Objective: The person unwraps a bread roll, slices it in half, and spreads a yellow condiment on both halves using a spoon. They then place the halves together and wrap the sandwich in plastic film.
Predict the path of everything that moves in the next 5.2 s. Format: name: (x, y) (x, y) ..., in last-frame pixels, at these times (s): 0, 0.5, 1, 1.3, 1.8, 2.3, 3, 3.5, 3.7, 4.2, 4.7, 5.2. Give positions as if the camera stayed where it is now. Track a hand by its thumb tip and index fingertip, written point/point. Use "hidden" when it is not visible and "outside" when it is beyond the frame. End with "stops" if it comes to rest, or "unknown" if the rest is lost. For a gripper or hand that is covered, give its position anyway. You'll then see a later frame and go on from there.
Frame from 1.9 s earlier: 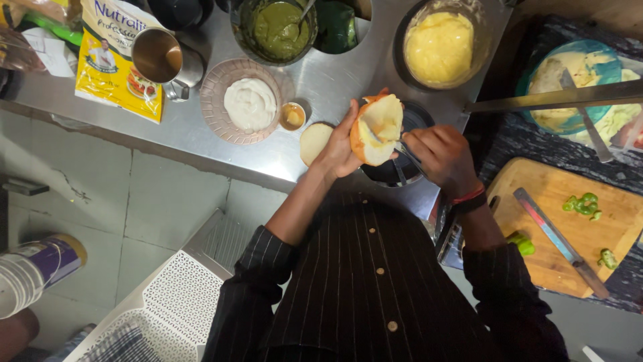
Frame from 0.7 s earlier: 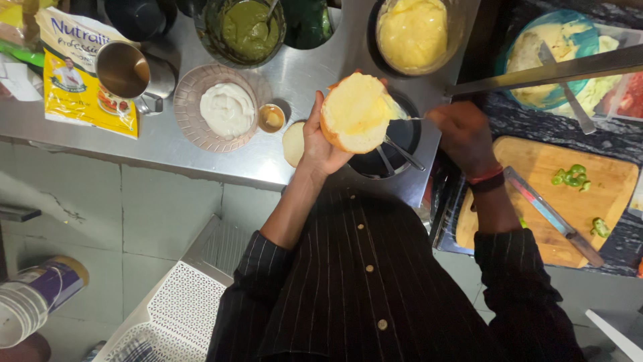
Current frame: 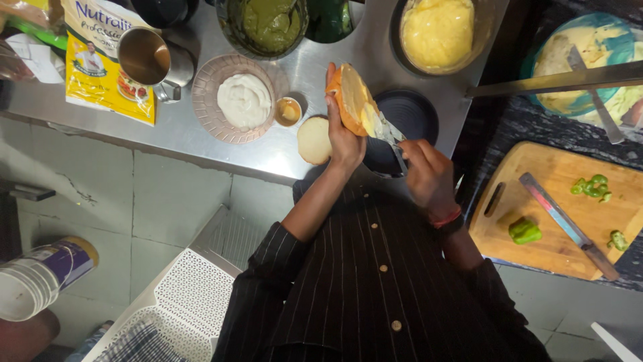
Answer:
top bun half with orange crust: (353, 100) (368, 106) (369, 107) (368, 103) (355, 99) (341, 98) (368, 107) (366, 111) (374, 113) (373, 118) (346, 80) (339, 83)
flat bottom bun half: (314, 140) (314, 140) (314, 140) (314, 140) (314, 140) (314, 140) (314, 140) (314, 140) (314, 140) (314, 140) (314, 140) (331, 138)
metal spoon: (392, 142) (415, 113) (421, 127) (423, 129) (392, 142) (383, 137) (406, 138) (387, 125) (426, 116) (387, 128) (454, 139) (443, 142)
left hand: (324, 97)/(331, 67) (321, 94)/(363, 62) (322, 93)/(367, 67) (322, 90)/(367, 64) (319, 104)/(328, 65) (332, 116)/(322, 67) (324, 104)/(347, 66) (333, 118)/(341, 70) (325, 109)/(357, 72) (330, 113)/(362, 78) (305, 51)/(342, 59) (324, 133)/(311, 135)
right hand: (415, 154)/(400, 146) (443, 126)/(435, 119) (436, 138)/(429, 134) (445, 141)/(439, 135) (412, 157)/(403, 142) (399, 156)/(391, 143) (427, 158)/(416, 148) (398, 144)/(388, 140) (437, 137)/(430, 131) (408, 146)/(399, 134) (460, 154)/(453, 151) (449, 155)/(444, 153)

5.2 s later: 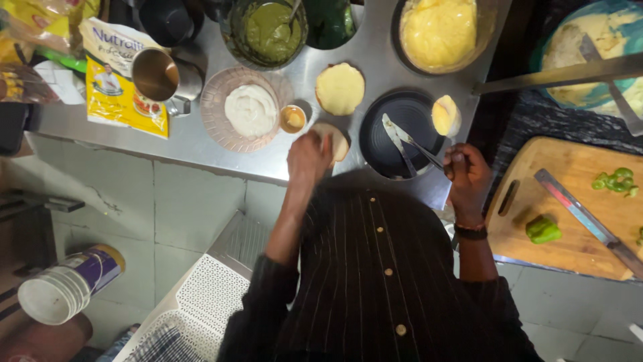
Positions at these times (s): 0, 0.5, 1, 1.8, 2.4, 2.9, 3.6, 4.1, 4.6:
flat bottom bun half: (333, 143) (331, 147) (359, 142) (364, 139) (371, 140) (361, 122) (348, 142) (362, 132) (360, 130)
metal spoon: (449, 140) (427, 135) (404, 144) (421, 135) (485, 129) (425, 132) (401, 145) (390, 141) (397, 152)
left hand: (329, 136)/(317, 139) (337, 151)/(321, 148) (327, 138)/(352, 102) (332, 126)/(362, 113) (337, 124)/(368, 112) (339, 116)/(365, 97) (336, 115)/(370, 92) (335, 114)/(363, 91) (335, 113)/(365, 93)
right hand: (456, 153)/(451, 151) (435, 148)/(427, 146) (414, 157)/(408, 148) (432, 141)/(425, 146) (490, 135)/(482, 142) (447, 146)/(440, 141) (416, 159)/(412, 146) (407, 166)/(403, 152) (413, 174)/(409, 159)

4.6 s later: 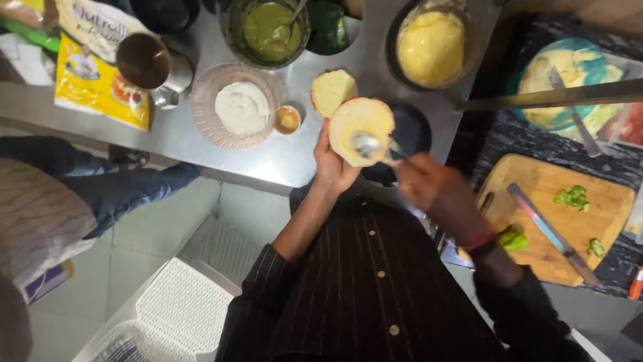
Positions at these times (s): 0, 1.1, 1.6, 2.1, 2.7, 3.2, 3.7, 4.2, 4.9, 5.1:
flat bottom bun half: (362, 132) (373, 134) (364, 132) (370, 134) (365, 137) (336, 126) (377, 103) (379, 110) (376, 121) (373, 117)
metal spoon: (387, 158) (383, 118) (385, 157) (384, 156) (452, 166) (411, 64) (403, 104) (386, 125) (403, 111) (385, 145)
left hand: (326, 117)/(356, 100) (341, 116)/(366, 99) (337, 119)/(363, 101) (351, 121)/(375, 101) (336, 116)/(367, 105) (305, 132)/(325, 106) (348, 84)/(371, 80) (348, 88)/(376, 72) (346, 96)/(379, 78) (342, 94)/(373, 75)
right hand: (401, 180)/(398, 165) (392, 155)/(394, 147) (397, 163)/(397, 147) (398, 163)/(400, 157) (472, 178)/(470, 168) (420, 69)/(419, 73) (424, 124)/(421, 117) (407, 151)/(403, 132) (418, 150)/(413, 137) (415, 165)/(406, 145)

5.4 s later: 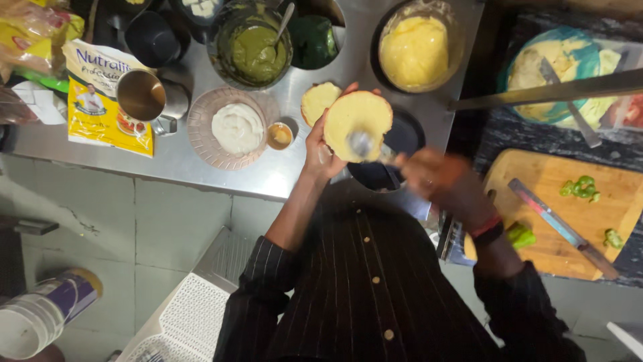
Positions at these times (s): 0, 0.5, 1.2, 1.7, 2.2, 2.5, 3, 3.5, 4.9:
flat bottom bun half: (358, 126) (353, 122) (364, 141) (357, 124) (365, 131) (355, 131) (361, 131) (366, 139) (342, 169)
metal spoon: (387, 157) (400, 138) (376, 147) (394, 169) (396, 130) (406, 133) (396, 133) (372, 151) (370, 144)
left hand: (327, 109)/(358, 87) (321, 106)/(345, 85) (344, 109)/(372, 106) (325, 105)/(350, 91) (326, 114)/(351, 90) (321, 116)/(341, 92) (327, 117)/(352, 96) (321, 129)/(342, 103) (309, 141)/(334, 123)
right hand: (409, 170)/(400, 156) (423, 169)/(417, 154) (412, 155)/(393, 144) (425, 180)/(412, 171) (406, 152)/(406, 143) (430, 156)/(420, 142) (410, 161)/(401, 142) (391, 176)/(385, 159) (385, 171)/(380, 155)

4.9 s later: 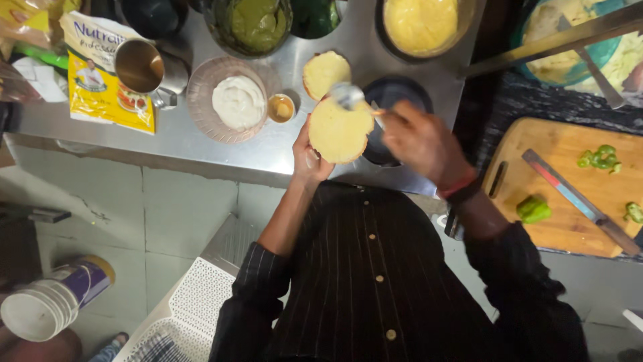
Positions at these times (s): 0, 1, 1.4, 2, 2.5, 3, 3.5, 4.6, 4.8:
top bun half with orange crust: (327, 75) (336, 78) (345, 73) (341, 105) (351, 113) (343, 117) (352, 125) (340, 115) (342, 72)
flat bottom bun half: (341, 129) (302, 129) stops
metal spoon: (372, 111) (371, 63) (372, 45) (388, 98) (365, 143) (378, 143) (364, 154) (353, 149) (417, 65)
left hand: (310, 112)/(335, 94) (343, 78)/(317, 66) (326, 36)/(328, 47) (284, 104)/(325, 69) (310, 105)/(335, 73) (309, 108)/(334, 78) (315, 118)/(343, 87) (302, 103)/(325, 77) (304, 47)/(343, 42)
right hand: (389, 139)/(383, 122) (364, 54)/(364, 64) (368, 42)/(360, 41) (418, 120)/(398, 99) (383, 170)/(371, 143) (389, 153)/(380, 139) (379, 168)/(370, 151) (372, 168)/(362, 149) (426, 90)/(426, 79)

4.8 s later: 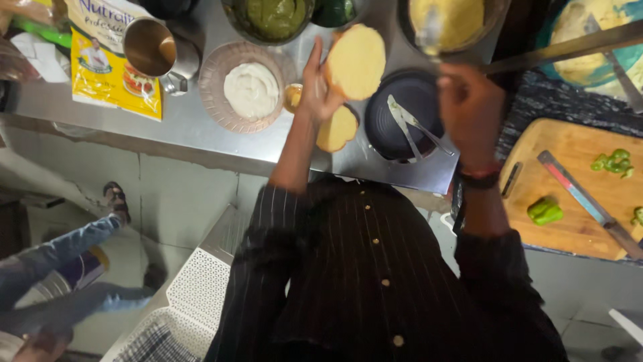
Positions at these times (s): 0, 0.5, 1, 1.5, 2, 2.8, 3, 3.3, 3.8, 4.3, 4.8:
flat bottom bun half: (338, 129) (338, 129) (335, 127) (336, 123) (339, 119) (340, 115) (339, 115) (337, 116) (341, 121) (337, 114) (337, 113)
metal spoon: (436, 58) (444, 88) (435, 12) (390, 122) (357, 134) (376, 123) (358, 135) (350, 130) (359, 151) (454, 26) (437, 41)
left hand: (319, 35)/(359, 31) (328, 95)/(323, 74) (338, 149)/(315, 133) (337, 149)/(321, 124) (338, 154)/(317, 125) (341, 146)/(317, 118) (335, 149)/(314, 121) (303, 150)/(303, 124) (303, 150)/(305, 125) (307, 142)/(301, 119) (313, 128)/(315, 115)
right hand: (444, 85)/(444, 73) (452, 95)/(451, 96) (442, 8)/(434, 10) (404, 122)/(403, 130) (374, 132)/(371, 131) (399, 126)/(392, 124) (375, 143)/(372, 141) (368, 146)/(361, 139) (370, 148)/(365, 145) (458, 55)/(454, 40) (350, 95)/(347, 73)

